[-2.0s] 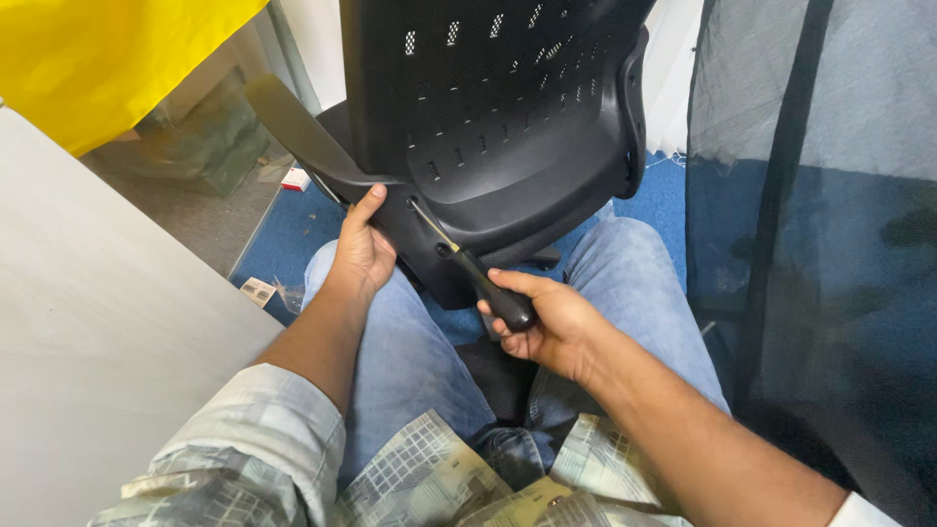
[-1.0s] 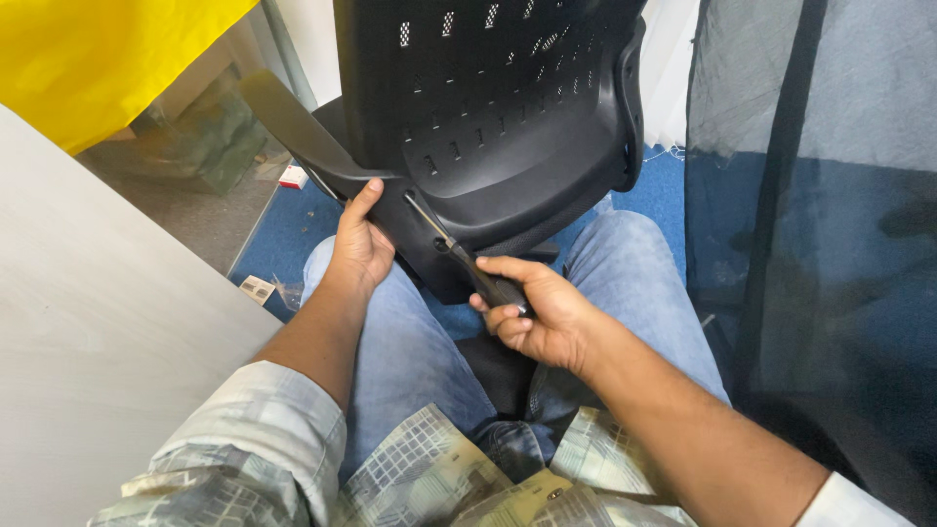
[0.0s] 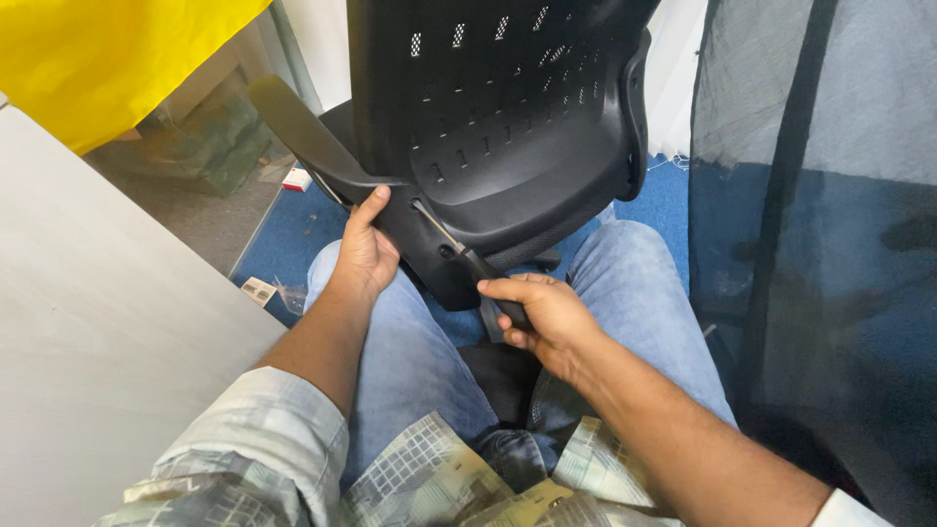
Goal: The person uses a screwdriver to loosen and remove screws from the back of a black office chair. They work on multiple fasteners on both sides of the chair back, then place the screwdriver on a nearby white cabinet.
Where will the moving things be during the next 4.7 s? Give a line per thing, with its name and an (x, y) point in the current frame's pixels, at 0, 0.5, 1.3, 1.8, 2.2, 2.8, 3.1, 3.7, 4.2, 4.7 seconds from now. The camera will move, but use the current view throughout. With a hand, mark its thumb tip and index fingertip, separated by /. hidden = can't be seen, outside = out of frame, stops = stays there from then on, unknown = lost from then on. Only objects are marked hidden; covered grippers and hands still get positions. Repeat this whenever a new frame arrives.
right hand: (485, 284)/(502, 298) (499, 272)/(506, 287) (489, 288)/(512, 276) (496, 267)/(479, 297) (488, 283)/(503, 299) (485, 276)/(496, 292) (499, 255)/(484, 289) (500, 274)/(492, 296) (487, 284)/(504, 287) (496, 263)/(494, 292)

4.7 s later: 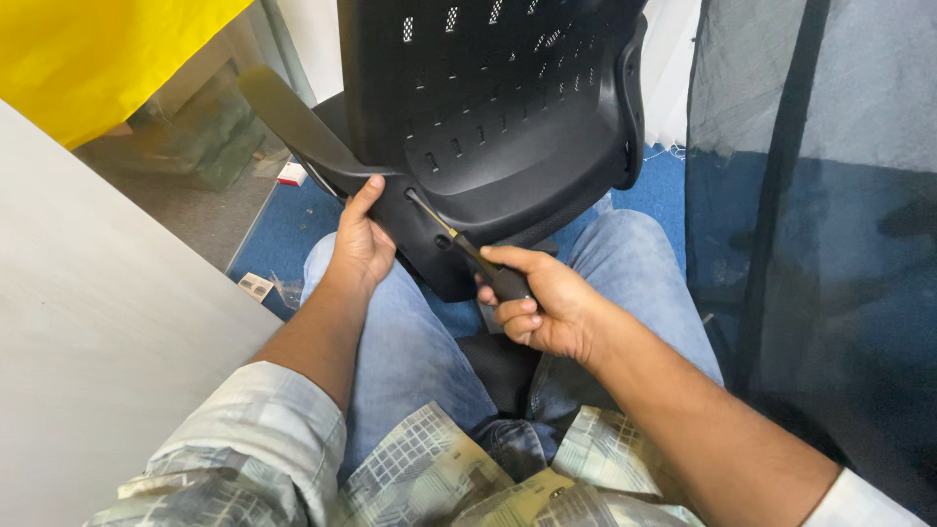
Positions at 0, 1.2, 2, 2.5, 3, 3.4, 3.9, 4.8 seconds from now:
right hand: (492, 252)/(490, 281) (490, 260)/(498, 292) (491, 263)/(500, 292) (489, 273)/(511, 266) (500, 245)/(491, 275) (494, 260)/(506, 266) (495, 242)/(479, 267) (481, 238)/(477, 260)

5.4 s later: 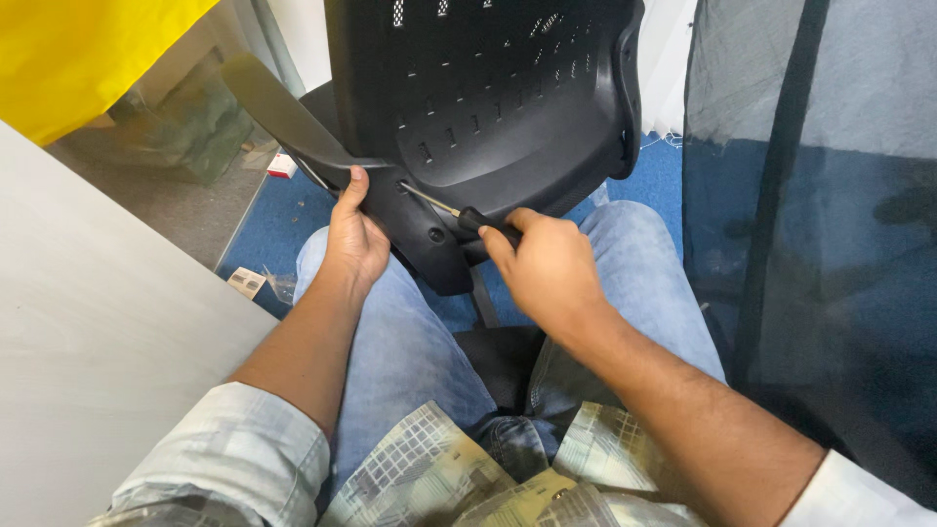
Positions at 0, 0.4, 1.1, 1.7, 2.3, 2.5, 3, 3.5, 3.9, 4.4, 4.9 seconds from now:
black-handled screwdriver: (471, 220) (468, 228) (461, 231) (467, 222) (453, 239) (461, 223) (449, 233) (464, 223) (453, 228) (457, 233) (516, 283)
left hand: (357, 168)/(380, 161) (357, 168)/(379, 162) (355, 166)/(377, 159) (357, 167)/(374, 163) (353, 166)/(371, 161) (353, 167)/(378, 162) (355, 167)/(369, 160) (355, 166)/(370, 160) (355, 166)/(368, 159) (358, 168)/(370, 161) (381, 181)/(413, 199)
right hand: (491, 237)/(508, 233) (493, 229)/(490, 253) (474, 243)/(484, 254) (481, 243)/(495, 225) (458, 252)/(470, 262) (479, 257)/(504, 245) (459, 245)/(474, 274) (473, 250)/(494, 228) (460, 237)/(473, 238) (466, 233)/(468, 260) (531, 311)/(528, 298)

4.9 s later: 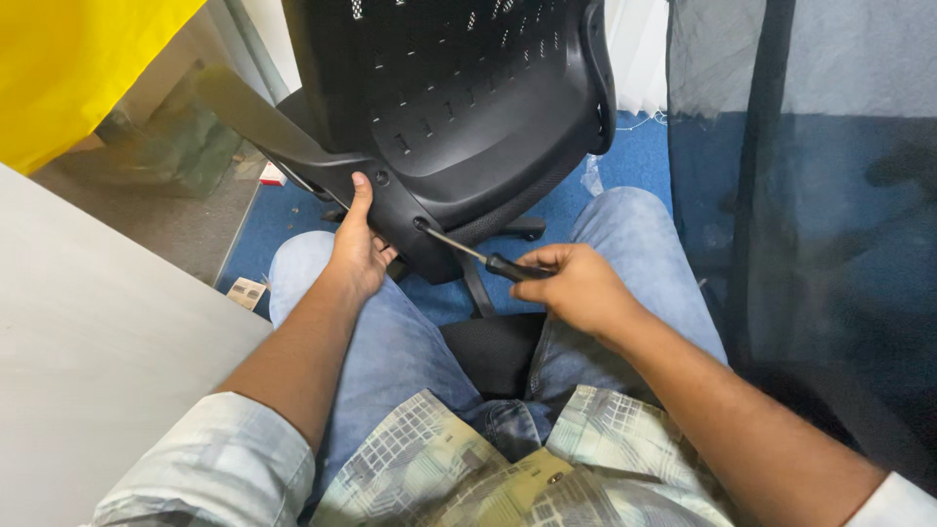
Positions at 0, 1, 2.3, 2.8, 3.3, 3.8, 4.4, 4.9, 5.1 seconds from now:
black-handled screwdriver: (496, 265) (489, 256) (481, 267) (482, 253) (478, 261) (477, 264) (472, 269) (467, 264) (458, 264)
left hand: (358, 176)/(395, 193) (357, 173)/(394, 189) (355, 174)/(394, 184) (401, 198)/(385, 189) (400, 196)/(388, 190) (398, 196)/(383, 188) stops
right hand: (513, 291)/(510, 279) (509, 286)/(504, 249) (497, 265)/(497, 288) (504, 267)/(513, 269) (500, 294)/(515, 281) (502, 266)/(507, 293) (497, 268)/(496, 297) (472, 273)/(490, 261) (474, 267)/(480, 291)

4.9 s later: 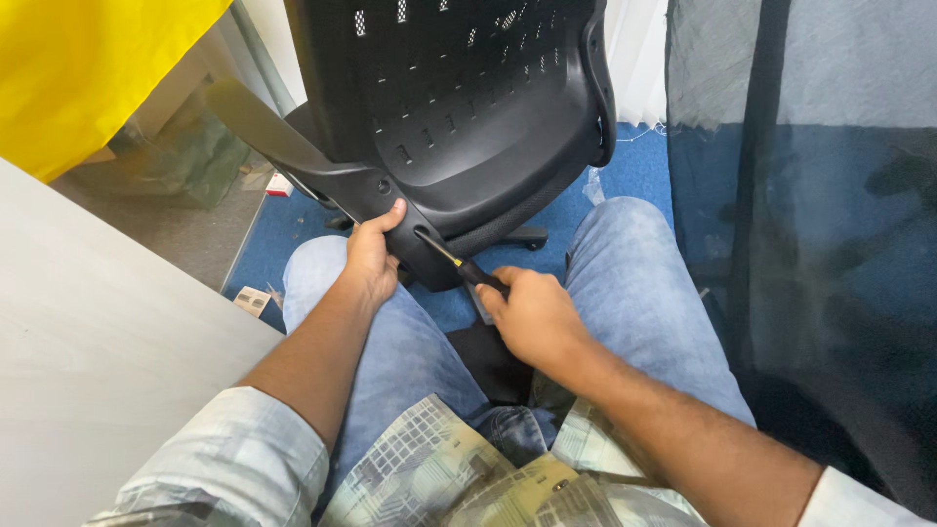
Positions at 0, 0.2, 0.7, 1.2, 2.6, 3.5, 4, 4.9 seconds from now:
black-handled screwdriver: (471, 272) (463, 273) (472, 262) (451, 275) (514, 225) (573, 232) stops
black office chair: (444, 114) (441, 113) (441, 115) (436, 110) (410, 123) (394, 122) (382, 124) (377, 121)
left hand: (401, 204)/(390, 197) (396, 205)/(386, 200) (378, 188)/(395, 191) (375, 188)/(384, 196) (296, 168)/(296, 173) (495, 192)/(500, 210) (499, 175)/(510, 191) (496, 180)/(505, 198)
right hand: (477, 281)/(493, 270) (478, 276)/(484, 298) (491, 283)/(509, 276) (454, 292)/(462, 306) (516, 253)/(533, 263) (581, 247)/(571, 259) (566, 239)/(571, 256) (568, 238)/(573, 249)

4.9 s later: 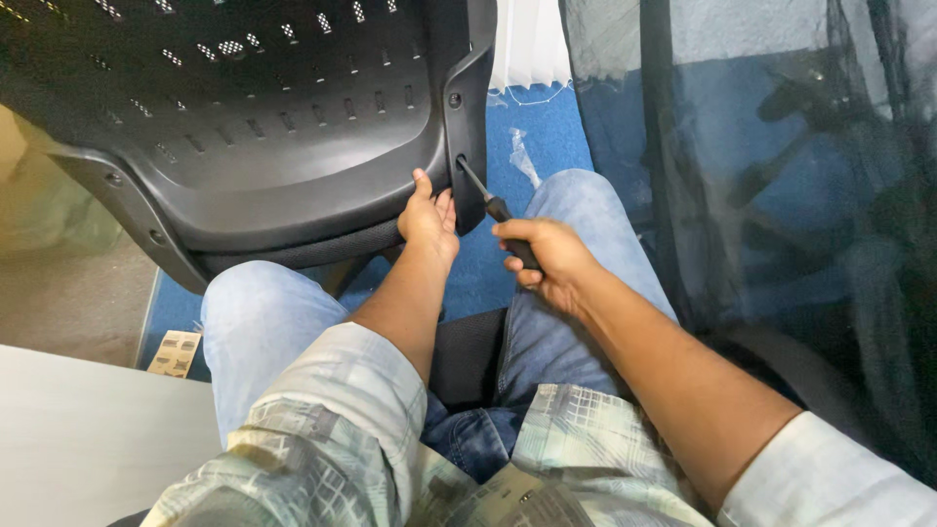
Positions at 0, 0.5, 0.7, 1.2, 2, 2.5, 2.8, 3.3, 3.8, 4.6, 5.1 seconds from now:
right hand: (500, 224)/(508, 234) (496, 219)/(489, 239) (517, 199)/(498, 217) (509, 225)/(510, 248) (486, 227)/(485, 247) (496, 206)/(491, 222) (498, 227)/(515, 232) (507, 201)/(496, 222) (494, 229)/(492, 239) (495, 221)/(501, 235) (496, 206)/(488, 222)

